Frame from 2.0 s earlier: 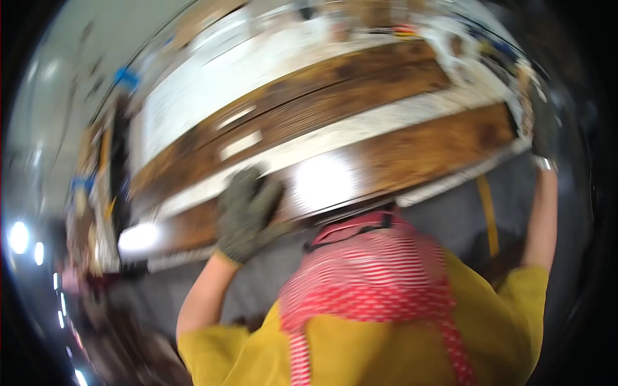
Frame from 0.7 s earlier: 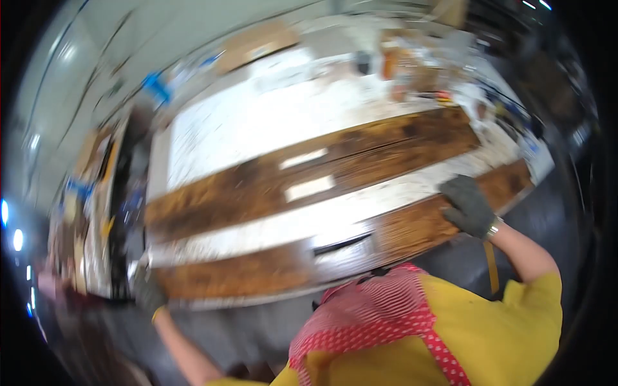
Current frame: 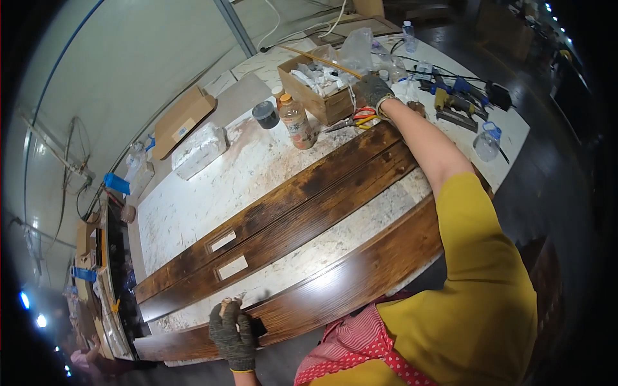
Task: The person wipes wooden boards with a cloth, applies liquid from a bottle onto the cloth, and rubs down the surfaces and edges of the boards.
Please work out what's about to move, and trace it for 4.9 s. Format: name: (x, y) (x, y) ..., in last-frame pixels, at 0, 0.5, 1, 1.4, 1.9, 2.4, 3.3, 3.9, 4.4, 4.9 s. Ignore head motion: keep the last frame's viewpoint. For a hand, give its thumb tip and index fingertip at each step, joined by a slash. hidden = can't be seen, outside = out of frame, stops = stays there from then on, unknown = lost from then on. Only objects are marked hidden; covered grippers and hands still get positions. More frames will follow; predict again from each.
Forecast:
stained white cloth: (231, 304) (231, 303) (228, 303) (228, 307) (227, 304) (227, 302) (403, 223) (412, 206) (331, 271) (325, 272)
pink smartphone: hidden hidden (335, 89) (319, 74) (323, 88) stops
left hand: (243, 315)/(235, 305) (242, 314)/(232, 304) (242, 315)/(230, 305) (243, 317)/(228, 310) (241, 316)/(228, 305) (238, 317)/(227, 303) (336, 290)/(314, 261) (393, 283)/(357, 228) (350, 279)/(337, 270) (353, 275)/(340, 270)
right hand: (355, 86)/(360, 85) (336, 84)/(340, 78) (345, 88)/(346, 89) (327, 80)/(331, 77) (323, 84)/(328, 82) (349, 78)/(345, 77) (363, 267)/(358, 238) (413, 228)/(412, 209) (441, 136)/(443, 137) (417, 144)/(422, 145)

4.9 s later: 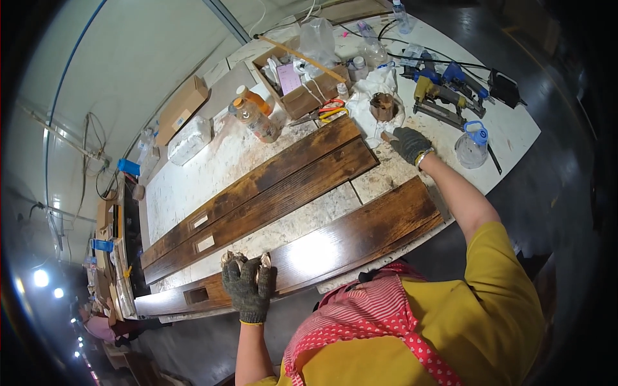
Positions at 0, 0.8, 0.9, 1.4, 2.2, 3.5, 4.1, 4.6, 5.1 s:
stained white cloth: (243, 261) (291, 241) (291, 242) (296, 241) (303, 244) (254, 246) (165, 282) stops
small sanding sponge: (390, 138) (431, 168) (427, 166) (465, 228) (458, 224) (331, 288) (281, 300) (260, 303) (221, 313)
left hand: (269, 268)/(258, 261) (308, 252)/(295, 245) (305, 252)/(295, 244) (308, 251)/(296, 242) (313, 253)/(306, 236) (252, 253)/(247, 237) (164, 282)/(160, 277) stops
right hand: (385, 139)/(396, 139) (430, 180)/(418, 160) (425, 175)/(415, 154) (462, 237)/(456, 215) (452, 218)/(462, 208) (337, 285)/(338, 273) (286, 296)/(294, 287) (265, 301)/(269, 294) (225, 312)/(226, 304)

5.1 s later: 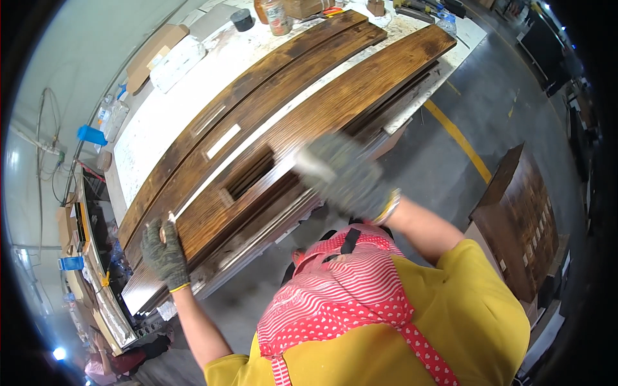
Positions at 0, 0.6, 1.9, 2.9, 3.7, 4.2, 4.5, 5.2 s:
stained white cloth: (166, 226) (135, 250) (128, 285) (117, 309) (146, 317) (145, 318) (138, 314) (135, 300)
small sanding sponge: (311, 164) (311, 160) (155, 294) (110, 287) (118, 283) (131, 276) (151, 237) (132, 274)
left hand: (168, 225)/(158, 222) (141, 250)/(134, 242) (131, 289)/(128, 276) (120, 308)/(116, 297) (159, 321)/(152, 311) (156, 321)/(149, 312) (145, 319)/(138, 307) (161, 308)/(153, 293)
right hand: (311, 171)/(315, 148) (298, 175)/(307, 154) (166, 295)/(158, 287) (112, 296)/(113, 287) (118, 284)/(119, 277) (133, 276)/(135, 271) (152, 242)/(154, 238) (133, 275)/(137, 268)

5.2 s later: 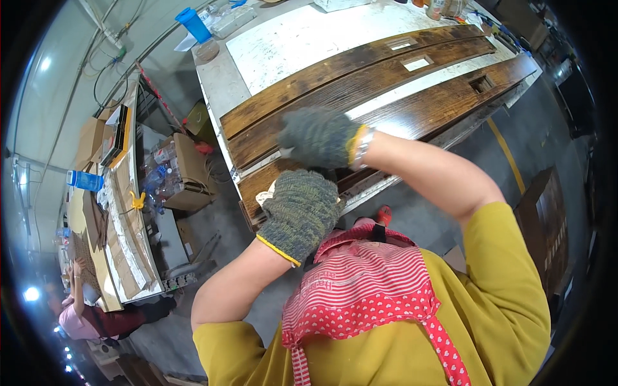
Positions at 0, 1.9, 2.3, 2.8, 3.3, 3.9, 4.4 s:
stained white cloth: (268, 196) hidden hidden hidden (466, 84) (482, 84) (493, 84)
small sanding sponge: (286, 151) (465, 66) (481, 60) (490, 59) (515, 57) (502, 54) (527, 55)
left hand: (338, 205)/(323, 183) (446, 118)/(429, 117) (444, 121)/(426, 119) (473, 84)/(460, 81) (471, 83)/(458, 80) (495, 85)/(488, 84) (497, 84)/(489, 85)
right hand: (293, 150)/(301, 143) (469, 72)/(468, 73) (484, 71)/(485, 71) (494, 67)/(495, 67) (510, 61)/(510, 61) (508, 62)/(506, 61) (526, 61)/(527, 59)

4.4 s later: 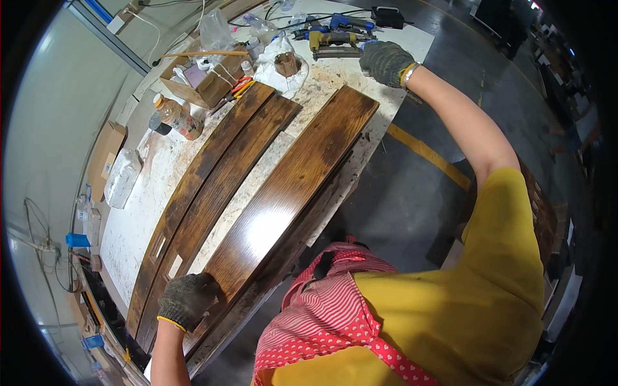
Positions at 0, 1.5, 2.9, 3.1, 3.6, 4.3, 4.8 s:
stained white cloth: (212, 299) (166, 366) (159, 344) (158, 345) (158, 346) (162, 347) (154, 351)
small sanding sponge: (365, 60) (284, 159) (248, 280) (219, 312) (233, 297) (223, 309) (179, 359)
left hand: (219, 295)/(215, 294) (165, 363)/(154, 363) (157, 345)/(151, 341) (156, 346)/(150, 342) (156, 346)/(150, 342) (160, 347)/(153, 342) (144, 351)/(142, 343)
right hand: (365, 75)/(367, 69) (294, 165)/(281, 146) (251, 288)/(241, 277) (231, 311)/(224, 303) (242, 301)/(234, 291) (229, 313)/(221, 302) (189, 360)/(182, 357)

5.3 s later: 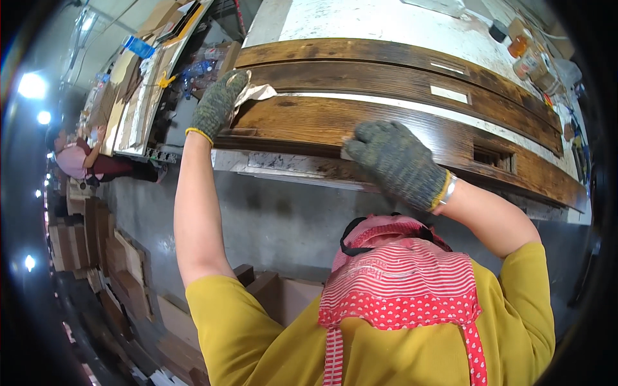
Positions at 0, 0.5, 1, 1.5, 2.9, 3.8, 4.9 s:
stained white cloth: (249, 95) (253, 91) (233, 93) (234, 95) (205, 90) (423, 149) (302, 119)
small sanding sponge: (349, 151) (370, 160) (456, 170) (294, 141) (565, 155) (548, 144) (547, 149)
left hand: (233, 94)/(245, 74) (239, 94)/(247, 69) (222, 83)/(225, 71) (221, 96)/(236, 86) (194, 83)/(197, 69) (431, 151)/(425, 136) (297, 92)/(288, 81)
right hand: (362, 160)/(356, 151) (383, 168)/(378, 157) (463, 185)/(464, 160) (306, 151)/(301, 141) (557, 156)/(570, 139) (542, 155)/(551, 142) (546, 159)/(549, 147)

